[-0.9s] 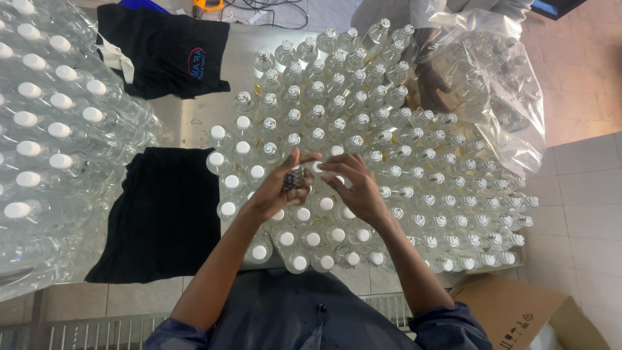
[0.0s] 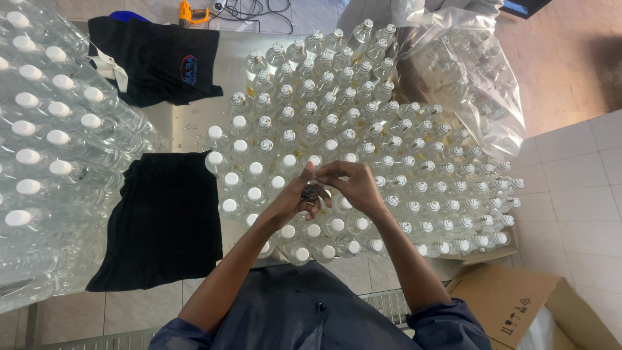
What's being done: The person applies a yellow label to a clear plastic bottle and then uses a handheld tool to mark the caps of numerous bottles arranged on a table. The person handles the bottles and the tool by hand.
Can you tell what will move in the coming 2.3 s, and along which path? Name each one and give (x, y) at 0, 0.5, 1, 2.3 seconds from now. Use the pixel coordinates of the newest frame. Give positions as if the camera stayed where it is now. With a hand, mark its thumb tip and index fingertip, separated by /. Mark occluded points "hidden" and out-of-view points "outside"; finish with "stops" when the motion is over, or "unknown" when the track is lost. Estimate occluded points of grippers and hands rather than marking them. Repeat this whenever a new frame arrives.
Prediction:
bunch of black-printed cap seals: (310, 192) (313, 185) (315, 178) hidden
left hand: (310, 160)/(334, 174) (319, 161)/(332, 174) (333, 173)/(336, 174) (330, 168)/(329, 167)
right hand: (319, 180)/(316, 171) (338, 171)/(339, 161) (337, 166)/(337, 160) (346, 167)/(344, 164)

